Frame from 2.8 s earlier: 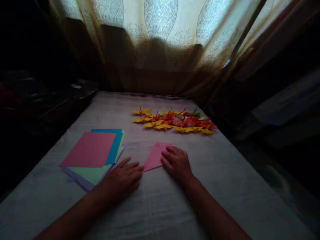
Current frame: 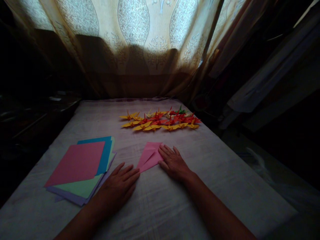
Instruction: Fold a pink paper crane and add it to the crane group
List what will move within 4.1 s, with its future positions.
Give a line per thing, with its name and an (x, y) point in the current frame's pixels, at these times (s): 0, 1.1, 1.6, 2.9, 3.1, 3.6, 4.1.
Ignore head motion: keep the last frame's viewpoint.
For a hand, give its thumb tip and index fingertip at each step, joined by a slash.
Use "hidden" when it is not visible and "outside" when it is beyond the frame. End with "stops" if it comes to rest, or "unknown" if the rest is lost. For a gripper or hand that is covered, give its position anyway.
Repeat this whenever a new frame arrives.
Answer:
pink origami paper, partly folded: (150, 155) (149, 156) (159, 154) (157, 157) (159, 155) (149, 158) (150, 157)
left hand: (134, 185)/(141, 175) (134, 186)/(145, 183) (154, 169)/(150, 169) (149, 176)/(148, 162) (147, 166)/(152, 163) (141, 174)/(142, 175) (139, 167)/(142, 159)
right hand: (159, 161)/(158, 150) (162, 164)/(154, 153) (165, 161)/(163, 163) (171, 167)/(169, 166) (171, 167)/(167, 166) (167, 170)/(166, 171) (167, 165)/(170, 170)

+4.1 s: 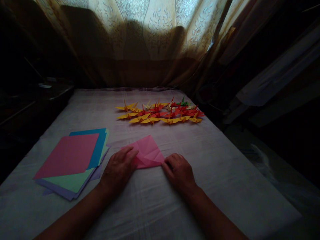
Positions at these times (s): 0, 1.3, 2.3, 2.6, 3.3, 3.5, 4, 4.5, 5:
left hand: (133, 162)/(137, 154) (144, 184)/(149, 166) (145, 184)/(149, 166) (146, 184)/(151, 167) (130, 188)/(135, 167) (125, 189)/(131, 169) (142, 176)/(143, 163) (145, 165)/(140, 154) (134, 168)/(140, 164)
right hand: (164, 161)/(166, 166) (164, 161)/(167, 167) (160, 161)/(164, 159) (166, 161)/(170, 159) (166, 160)/(169, 159) (167, 160)/(170, 159) (166, 162)/(162, 159) (170, 157)/(161, 151) (158, 168)/(155, 169)

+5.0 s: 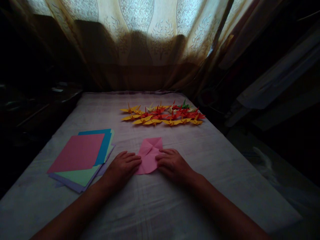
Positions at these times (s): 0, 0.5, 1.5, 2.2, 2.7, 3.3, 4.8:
left hand: (137, 165)/(142, 162) (135, 169)/(137, 169) (136, 167)/(142, 162) (139, 172)/(144, 163) (138, 169)/(144, 163) (138, 169)/(144, 163) (123, 181)/(126, 180)
right hand: (159, 166)/(157, 167) (155, 153)/(157, 155) (154, 150)/(157, 152) (155, 150)/(157, 151) (148, 157)/(154, 154) (165, 151)/(161, 147) (144, 175)/(145, 154)

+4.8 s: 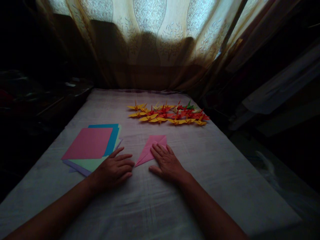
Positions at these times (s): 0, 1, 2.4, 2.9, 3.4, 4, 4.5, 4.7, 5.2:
left hand: (130, 172)/(132, 172) (146, 146)/(156, 134) (139, 156)/(139, 156) (150, 172)/(155, 159) (151, 178)/(154, 158) (152, 178)/(154, 158) stops
right hand: (149, 169)/(150, 149) (167, 157)/(161, 157) (164, 156)/(164, 158) (164, 155)/(166, 159) (168, 155)/(169, 159) (169, 154)/(167, 156) (158, 165)/(154, 156) (162, 170)/(158, 157) (171, 167)/(169, 154)

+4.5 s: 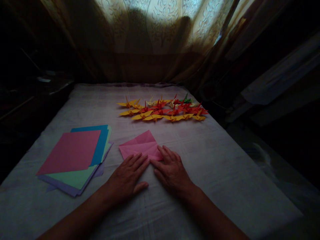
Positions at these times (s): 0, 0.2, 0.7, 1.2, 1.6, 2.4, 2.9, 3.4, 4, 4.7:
pink origami paper, partly folded: (142, 147) (142, 147) (143, 147) (143, 148) (142, 150) (149, 145) (148, 149) (145, 147) stops
left hand: (148, 185)/(150, 161) (148, 186)/(150, 161) (150, 184)/(151, 161) (142, 184)/(145, 163) (128, 186)/(128, 164) (143, 158)/(141, 147) (130, 153)/(143, 148) (132, 161)/(136, 151) (136, 161)/(136, 152) (135, 160)/(136, 153)
right hand: (155, 170)/(150, 160) (159, 174)/(155, 159) (169, 170)/(166, 155) (159, 175)/(157, 161) (159, 175)/(157, 162) (168, 149)/(162, 147) (160, 161)/(159, 161) (157, 147)/(159, 151) (155, 144)/(159, 150) (155, 143)/(157, 143)

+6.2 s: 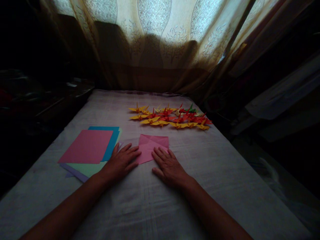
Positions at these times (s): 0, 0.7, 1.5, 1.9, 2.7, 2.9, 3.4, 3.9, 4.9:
left hand: (137, 162)/(141, 153) (137, 166)/(145, 159) (134, 164)/(143, 157) (134, 171)/(146, 166) (141, 172)/(144, 164) (142, 170)/(146, 164) (144, 178)/(146, 163) (145, 177)/(147, 160) (141, 154)/(145, 153)
right hand: (152, 169)/(151, 153) (147, 178)/(144, 161) (167, 163)/(167, 152) (169, 161)/(163, 159) (170, 165)/(166, 164) (164, 166)/(162, 161) (163, 162)/(159, 159) (161, 161)/(159, 159) (165, 160)/(164, 158)

